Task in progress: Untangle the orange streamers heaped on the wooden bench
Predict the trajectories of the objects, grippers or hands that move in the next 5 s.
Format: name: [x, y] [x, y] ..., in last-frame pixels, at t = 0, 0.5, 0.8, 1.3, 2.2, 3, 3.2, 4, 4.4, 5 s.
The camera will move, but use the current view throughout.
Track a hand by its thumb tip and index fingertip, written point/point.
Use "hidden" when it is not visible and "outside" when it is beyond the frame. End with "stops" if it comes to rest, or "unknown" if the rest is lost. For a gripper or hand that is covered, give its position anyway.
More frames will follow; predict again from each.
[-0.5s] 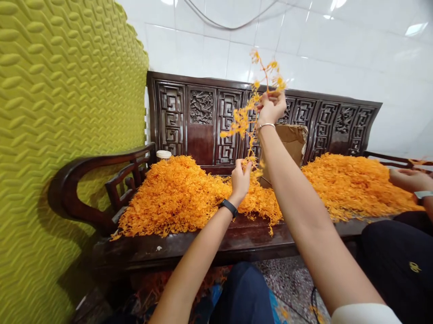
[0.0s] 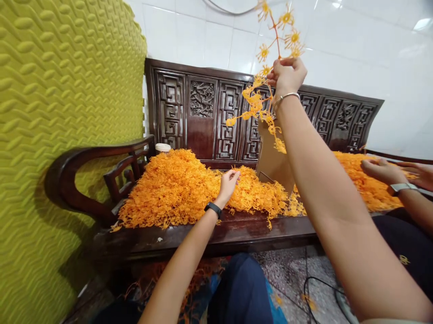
orange branched streamer strand: [262, 90] [218, 94] [165, 122] [138, 211] [192, 189] outside outside outside outside [194, 296]
left hand: [241, 171]/[240, 176] [208, 152]/[210, 147] [165, 163]/[169, 152] [102, 205]/[97, 172] [137, 222]/[136, 218] [141, 256]/[156, 234] [147, 261]/[158, 248] [136, 280]/[136, 266] [152, 253]/[145, 234] [135, 260]/[136, 248]
right hand: [274, 61]/[282, 60] [229, 74]/[232, 80] [196, 105]/[199, 118] [187, 182]/[191, 186] [193, 160]/[195, 167] [134, 274]/[147, 267] [128, 280]/[154, 283] [137, 266]/[145, 242] [165, 250]/[180, 234] [195, 220]/[199, 209]

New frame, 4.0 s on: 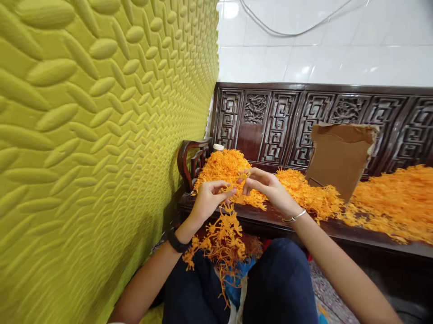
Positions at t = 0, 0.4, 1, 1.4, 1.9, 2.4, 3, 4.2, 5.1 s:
orange branched streamer strand: [223, 229] [235, 241] [252, 231] [251, 229] [255, 231] [255, 231] [255, 231] [244, 222] [205, 226]
left hand: [240, 191]/[233, 191] [234, 194]/[226, 187] [206, 211]/[206, 205] [204, 217]/[220, 207] [204, 211]/[218, 203] [201, 205]/[208, 191] [198, 200]/[211, 190] [225, 206]/[221, 205] [224, 196]/[225, 202]
right hand: [245, 181]/[242, 178] [256, 179]/[257, 180] [257, 185]/[256, 183] [250, 188]/[251, 188] [256, 185]/[254, 181] [262, 190]/[257, 190] [263, 189]/[257, 188] [234, 178]/[240, 177] [220, 190]/[225, 195]

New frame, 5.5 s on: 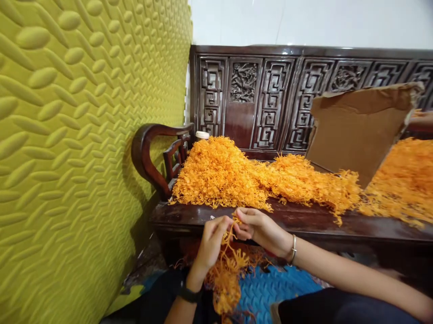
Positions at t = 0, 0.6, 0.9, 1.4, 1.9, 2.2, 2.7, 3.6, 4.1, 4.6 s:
orange branched streamer strand: [228, 265] [241, 255] [232, 231] [227, 288] [231, 289] [242, 320] outside hidden outside outside
left hand: [225, 219]/[232, 233] [234, 239]/[234, 248] [239, 252]/[237, 248] [230, 259]/[225, 242] [239, 275]/[225, 262] [258, 268]/[245, 234] [263, 287]/[251, 288] [267, 295]/[253, 283] [245, 310]/[238, 309] outside
right hand: [237, 212]/[242, 222] [246, 198]/[243, 195] [196, 307]/[186, 242] [202, 305]/[196, 250] [233, 237]/[225, 234] [248, 252]/[237, 229] [260, 267]/[268, 264] outside/[295, 308] outside/[269, 321] outside

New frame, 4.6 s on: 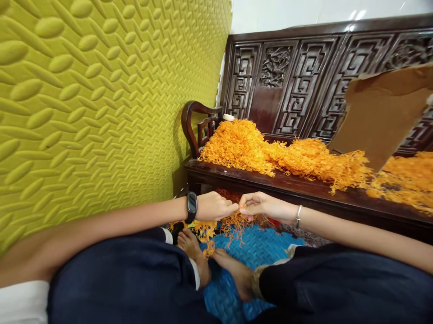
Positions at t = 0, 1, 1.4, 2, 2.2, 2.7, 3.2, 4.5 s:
orange branched streamer strand: [206, 228] [225, 231] [221, 231] [223, 221] [216, 221] [216, 214] [221, 209] [222, 209]
left hand: [232, 213]/[229, 213] [244, 217]/[236, 215] [244, 213]/[235, 211] [240, 193]/[238, 194] [241, 201]/[237, 203] [233, 205]/[230, 208] [238, 190]/[232, 196] [249, 198]/[255, 199]
right hand: [240, 214]/[243, 212] [250, 217]/[257, 220] [250, 214]/[255, 216] [237, 191]/[245, 190] [245, 198]/[250, 198] [267, 168]/[268, 167] [242, 170]/[239, 168] [247, 185]/[249, 187]

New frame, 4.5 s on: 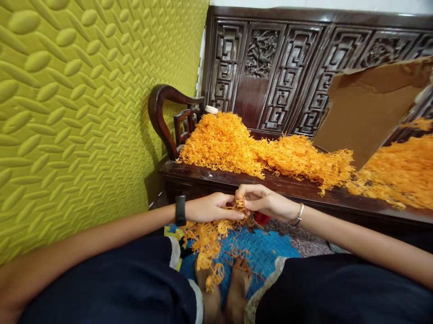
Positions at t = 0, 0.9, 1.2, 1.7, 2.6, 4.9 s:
orange branched streamer strand: [210, 238] [209, 236] [239, 218] [239, 191] [226, 150] [221, 199]
left hand: [244, 218]/[251, 217] [237, 211]/[234, 218] [265, 207]/[262, 209] [258, 155]/[253, 165] [250, 119]/[244, 126] [242, 182]/[242, 185]
right hand: [243, 204]/[243, 204] [249, 201]/[255, 205] [269, 199]/[277, 206] [252, 151]/[260, 151] [248, 118]/[254, 115] unknown

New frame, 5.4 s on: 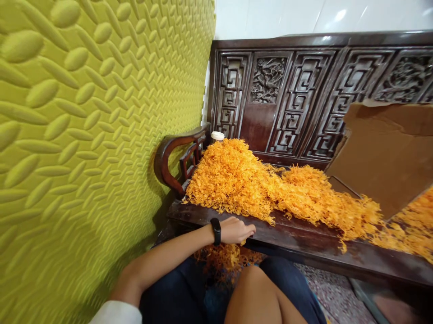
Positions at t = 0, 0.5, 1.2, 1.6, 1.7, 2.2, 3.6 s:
orange branched streamer strand: [230, 254] [223, 233] [227, 230] [231, 224] [230, 224] [219, 240] [242, 221]
left hand: [252, 234]/[253, 231] [234, 192]/[230, 173] [238, 186]/[236, 190] [246, 190]/[245, 195] [246, 189]/[245, 194] [238, 196]/[240, 202] [244, 187]/[239, 185]

